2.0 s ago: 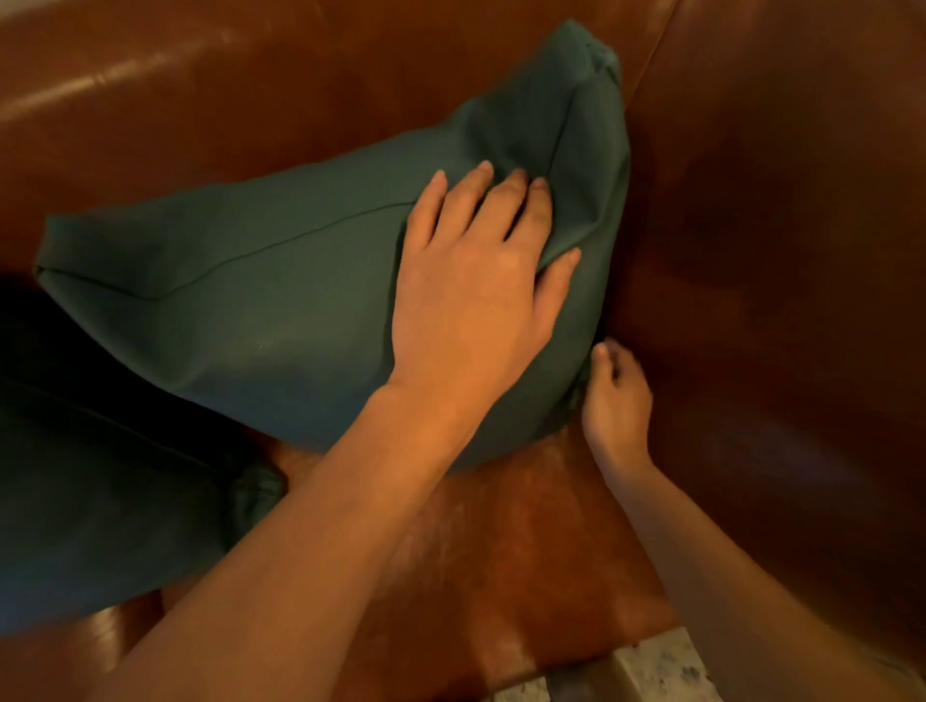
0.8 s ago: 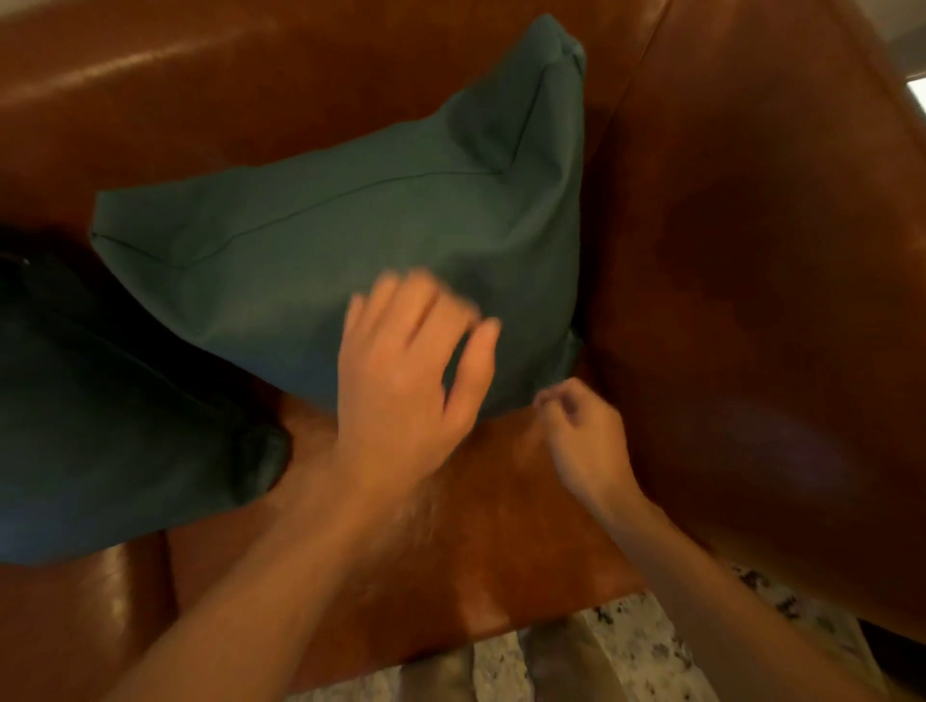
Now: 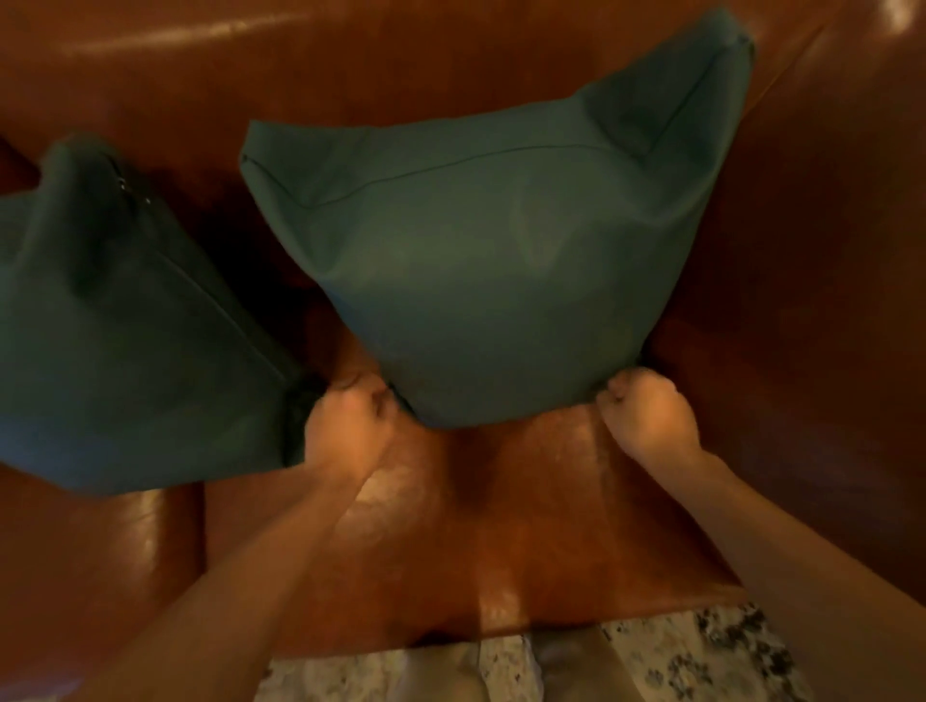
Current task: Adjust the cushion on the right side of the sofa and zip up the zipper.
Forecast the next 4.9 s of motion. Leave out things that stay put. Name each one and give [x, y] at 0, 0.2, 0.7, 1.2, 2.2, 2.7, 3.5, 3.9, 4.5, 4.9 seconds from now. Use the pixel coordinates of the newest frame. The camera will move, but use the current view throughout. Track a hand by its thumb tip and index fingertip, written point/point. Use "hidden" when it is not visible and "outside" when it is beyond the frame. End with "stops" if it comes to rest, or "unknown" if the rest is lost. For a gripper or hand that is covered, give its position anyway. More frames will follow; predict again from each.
dark green cushion: [499, 246] [499, 238] [492, 265] [492, 269] [503, 250] [503, 238] [498, 240] [501, 236] [531, 244] [579, 233]
left hand: [383, 394]/[383, 394] [460, 324]/[457, 302] [503, 185]/[453, 134] [486, 259]/[464, 187] [496, 422]/[514, 350] [447, 434]/[451, 361] [456, 445]/[466, 445] [432, 439]/[441, 423] [377, 282]/[413, 301] [424, 279]/[461, 296]
right hand: [607, 389]/[607, 398] [550, 307]/[538, 260] [535, 183]/[561, 113] [516, 233]/[525, 152] [550, 436]/[520, 364] [575, 430]/[555, 358] [570, 424]/[561, 434] [577, 414]/[571, 428] [695, 243]/[643, 267] [740, 235]/[675, 249]

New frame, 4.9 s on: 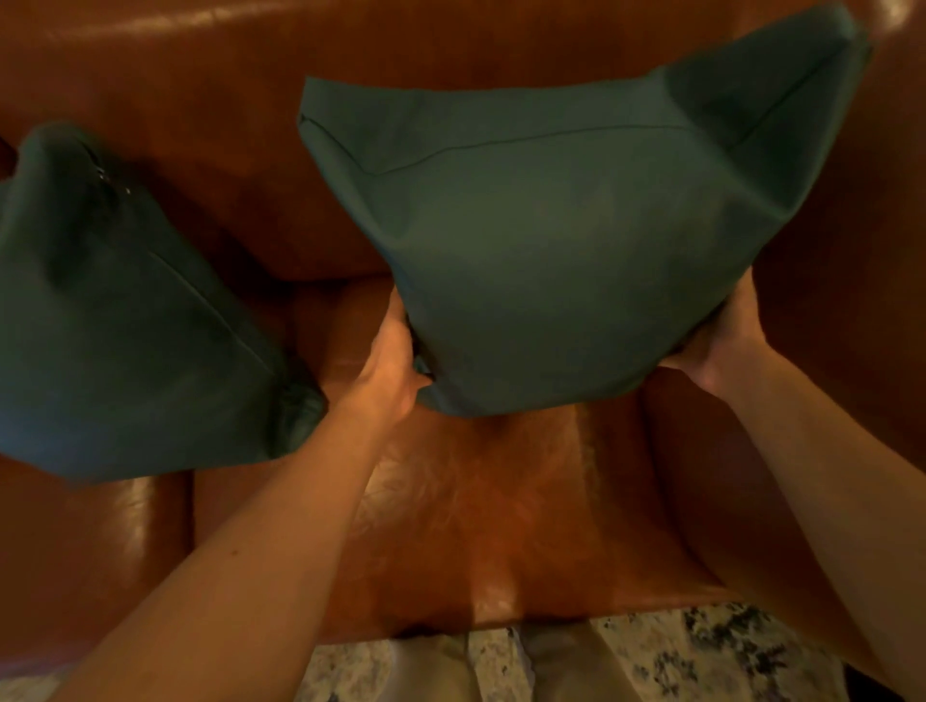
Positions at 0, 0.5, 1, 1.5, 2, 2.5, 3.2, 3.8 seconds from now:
dark green cushion: [567, 229] [542, 230] [552, 257] stops
dark green cushion: [119, 326] [119, 326] [119, 326] [119, 326] [119, 326] [119, 326] [112, 324] [60, 302]
left hand: [406, 274]/[444, 292] [391, 272]/[425, 295] [363, 403]/[385, 394] [163, 584]/[180, 590] outside outside outside outside
right hand: [727, 235]/[662, 248] [721, 243]/[669, 263] [609, 403]/[595, 405] [393, 501]/[375, 507] [54, 579]/[79, 564] outside outside/[137, 269] outside/[79, 272]

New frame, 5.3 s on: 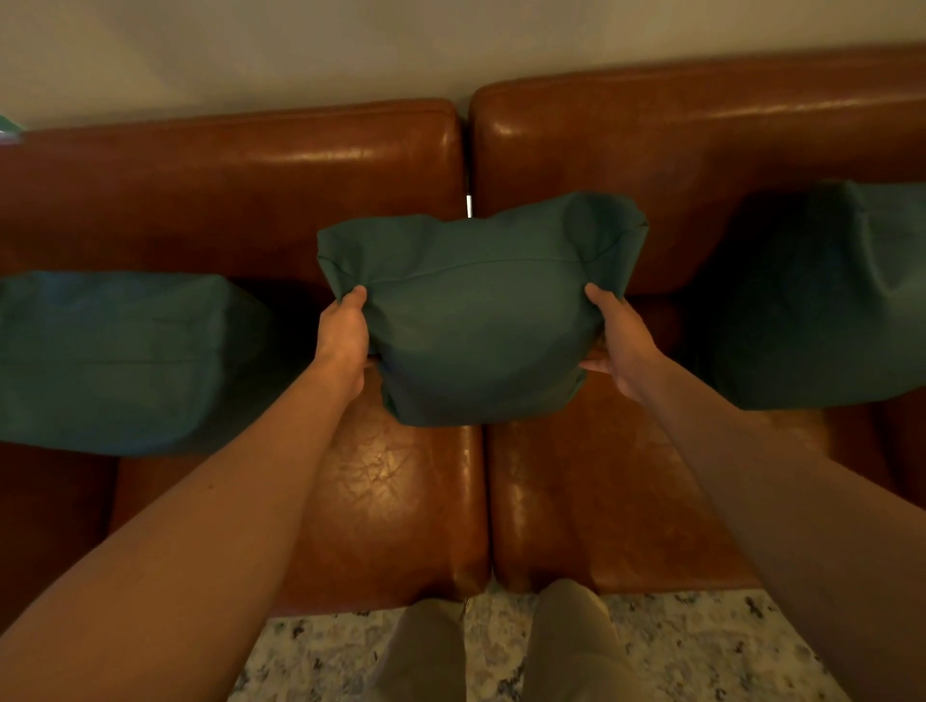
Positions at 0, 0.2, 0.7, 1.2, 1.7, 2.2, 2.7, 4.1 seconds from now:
dark green cushion: [133, 359] [133, 359] [133, 359] [133, 359] [133, 359] [158, 351] [89, 347] [42, 375]
left hand: [362, 286]/[369, 287] [368, 287]/[370, 290] [326, 363]/[336, 360] [238, 483]/[259, 479] [12, 447]/[35, 448] outside outside outside
right hand: [587, 284]/[593, 288] [587, 283]/[594, 286] [555, 352]/[585, 339] [408, 441]/[419, 428] [238, 424]/[278, 407] [176, 357]/[238, 346] [100, 340]/[168, 324] [140, 419]/[208, 392]

